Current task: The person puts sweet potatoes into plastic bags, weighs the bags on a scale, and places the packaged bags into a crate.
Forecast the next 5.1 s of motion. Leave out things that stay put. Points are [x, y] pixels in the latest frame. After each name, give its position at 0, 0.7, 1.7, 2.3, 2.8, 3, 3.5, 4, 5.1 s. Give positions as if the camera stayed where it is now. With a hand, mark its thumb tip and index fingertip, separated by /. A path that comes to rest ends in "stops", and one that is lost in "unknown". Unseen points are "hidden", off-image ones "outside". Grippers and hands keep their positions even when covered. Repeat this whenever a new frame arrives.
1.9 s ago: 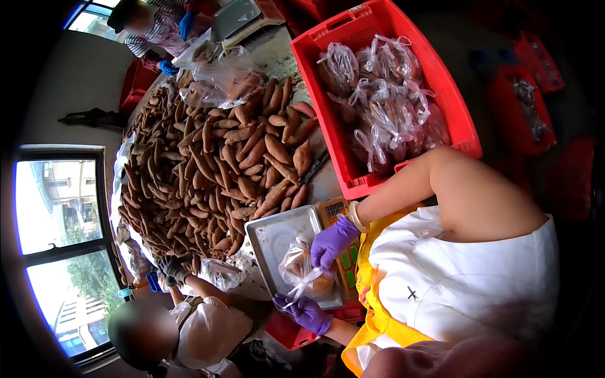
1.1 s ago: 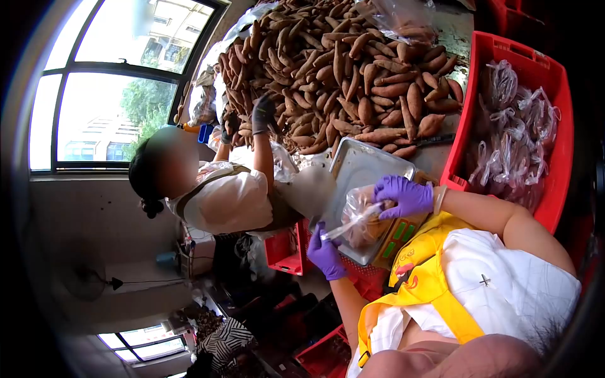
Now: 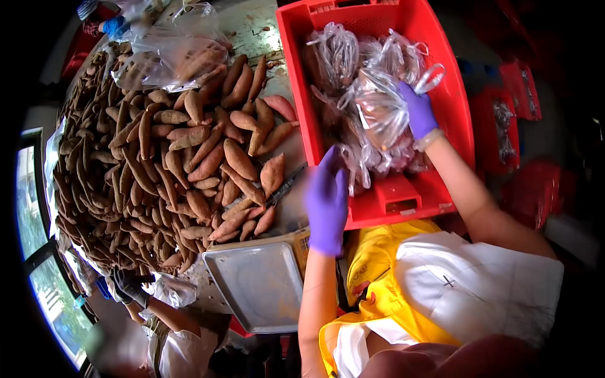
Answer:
knotted clear bag of sweet potatoes: [381, 112] [398, 120] [390, 126] hidden hidden hidden hidden hidden hidden
clear bag of slender sweet potatoes: [187, 59] [187, 59] [187, 59] [177, 63] [153, 157] [195, 332] [257, 343] [265, 342] [281, 352]
left hand: [338, 172]/[328, 151] [362, 109]/[346, 107] [303, 226]/[290, 209] [298, 353]/[293, 338] [299, 367]/[291, 352] [291, 363]/[281, 349] [290, 366]/[276, 362] [273, 373]/[253, 376] outside
right hand: [401, 85]/[396, 84] [416, 100]/[405, 100] [284, 110]/[294, 63] [135, 60]/[152, 27] unknown

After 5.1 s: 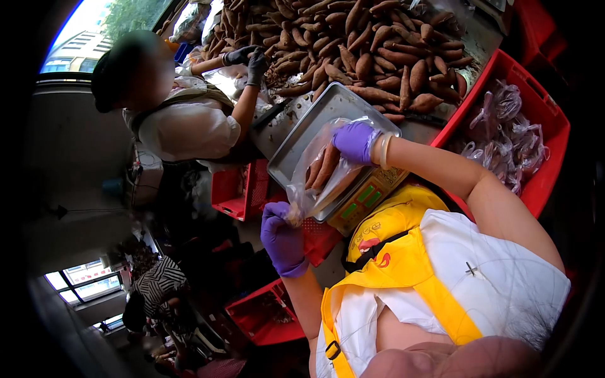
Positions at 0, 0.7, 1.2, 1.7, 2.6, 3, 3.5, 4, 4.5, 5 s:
clear bag of slender sweet potatoes: [323, 170] [329, 177] [329, 177] [327, 175] [329, 175] [275, 254] [270, 282] [276, 249] [320, 167] [313, 176]
long sweet potato: hidden [358, 110] [345, 193] hidden hidden hidden hidden hidden hidden hidden
small sweet potato: hidden hidden hidden hidden [368, 116] [350, 168] [350, 168] [345, 167] [368, 80] [153, 257]
left hand: [282, 219]/[284, 208] [281, 205]/[262, 194] [296, 202]/[257, 192] [287, 210]/[294, 202] [260, 212]/[272, 211] [194, 319]/[206, 315] [206, 338]/[212, 327] [187, 299]/[197, 272] [292, 200]/[304, 191] [312, 214]/[297, 206]
right hand: [337, 164]/[327, 161] [349, 97]/[343, 93] [335, 139]/[319, 132] [338, 167]/[334, 158] [374, 107]/[367, 104] [374, 120]/[370, 96] [364, 155]/[345, 117] [353, 167]/[343, 157] [378, 97]/[376, 79] [172, 248]/[135, 240]

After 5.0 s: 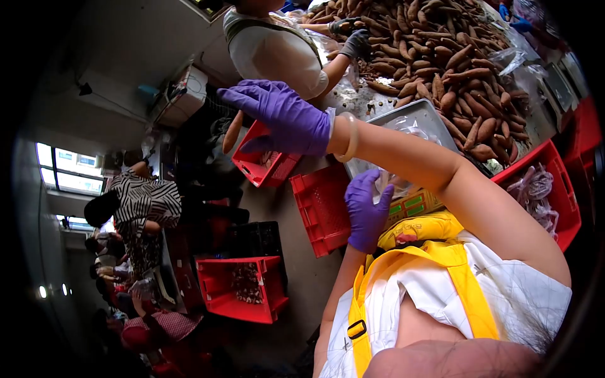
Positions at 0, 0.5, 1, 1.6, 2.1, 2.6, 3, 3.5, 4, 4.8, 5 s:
clear bag of slender sweet potatoes: [402, 156] [411, 159] [420, 161] [432, 167] [430, 164] [430, 165] [406, 167] [414, 167] [408, 173] [544, 221] [533, 215]
left hand: [388, 188]/[375, 176] [323, 201]/[316, 191] [368, 169]/[376, 166] [373, 195]/[378, 171] [374, 173]/[374, 142] [417, 142]/[401, 102] [364, 158]/[365, 146] [367, 154]/[368, 136] [384, 150]/[383, 143] [438, 164]/[438, 148] [448, 172]/[450, 163]
right hand: [250, 140]/[224, 99] [457, 122]/[465, 101] [450, 139]/[450, 117] [471, 193]/[456, 188] [433, 150]/[414, 136] [409, 139]/[401, 114] [426, 171]/[429, 172] [433, 183]/[427, 180] [401, 155]/[399, 148] [545, 212]/[542, 211] [534, 206]/[537, 209]

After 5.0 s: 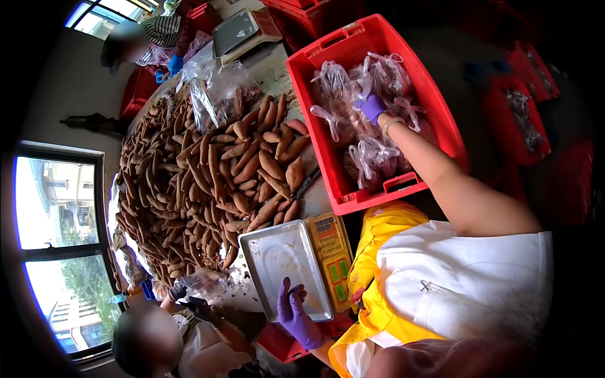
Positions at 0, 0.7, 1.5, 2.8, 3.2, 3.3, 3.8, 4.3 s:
clear bag of slender sweet potatoes: [364, 115] [329, 112] hidden hidden hidden hidden hidden hidden
clear plastic bag of sweet potatoes: hidden [211, 275] [203, 311] [273, 307] [273, 307] [273, 307] [285, 289] [289, 285]
left hand: [294, 293]/[287, 282] [307, 315]/[300, 308] [308, 346]/[301, 343] [300, 332]/[272, 346] [293, 328]/[280, 345] [291, 322]/[282, 343] [272, 326]/[279, 321] [289, 331]/[299, 330]
right hand: [355, 103]/[359, 96] [215, 180]/[198, 145] [181, 331]/[184, 333] [259, 256]/[238, 271] [270, 317]/[222, 287] [280, 321]/[230, 295] [260, 270]/[259, 267] [278, 270]/[275, 272]

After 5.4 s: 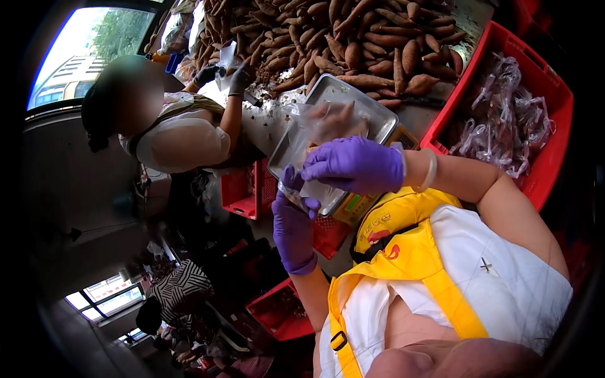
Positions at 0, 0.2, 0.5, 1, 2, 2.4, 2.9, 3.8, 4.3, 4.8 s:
clear plastic bag of sweet potatoes: [326, 137] [322, 162] [338, 148] [334, 151] [337, 131] [334, 137] [318, 157] [316, 163] [321, 168] [323, 163]
stubby sweet potato: hidden [311, 179] [325, 156] [352, 110] hidden hidden hidden hidden hidden hidden
tapered sweet potato: hidden hidden hidden hidden hidden outside [261, 163] [316, 178] hidden hidden
left hand: [271, 204]/[286, 173] [271, 220]/[279, 187] [290, 203]/[294, 178] [276, 206]/[281, 185] [292, 180]/[295, 169] [287, 198]/[292, 180] [253, 204]/[259, 177] [279, 219]/[250, 212] [322, 183]/[272, 180] [264, 229]/[279, 200]
right hand: [327, 172]/[314, 166] [348, 148]/[339, 142] [324, 171]/[324, 167] [353, 113]/[351, 118] [344, 3]/outside [331, 0]/outside [278, 162]/[263, 156] [348, 143]/[328, 124] [338, 135]/[341, 94] [355, 127]/[350, 133]

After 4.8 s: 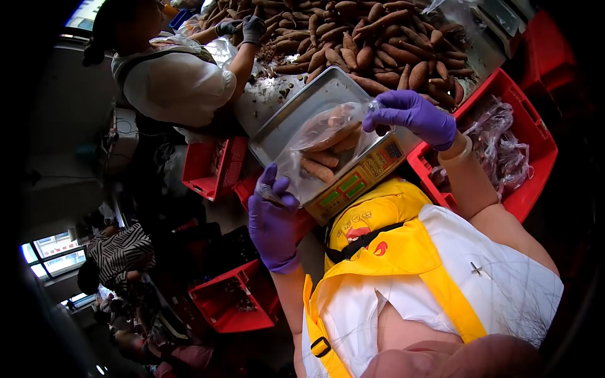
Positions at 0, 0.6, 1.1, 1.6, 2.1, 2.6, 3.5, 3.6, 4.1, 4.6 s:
knobbly brown sweet potato: hidden hidden hidden [346, 146] [339, 137] [344, 129] [385, 95] [385, 95] [389, 95] hidden
short sweet potato piece: hidden hidden hidden hidden hidden hidden [289, 235] [263, 228] hidden hidden
left hand: [247, 200]/[270, 172] [268, 196]/[274, 163] [285, 195]/[290, 162] [293, 195]/[299, 162] [289, 190]/[289, 164] [282, 188]/[274, 168] [273, 234]/[279, 224] [246, 232]/[253, 221] [218, 193]/[224, 176] [274, 172]/[281, 146]
right hand: [376, 113]/[367, 119] [343, 122]/[340, 110] [347, 125]/[346, 116] [356, 133]/[348, 121] [349, 148]/[339, 131] [355, 131]/[332, 121] [406, 99]/[386, 88] [411, 96]/[392, 84] [406, 114]/[399, 96] [357, 111]/[345, 115]

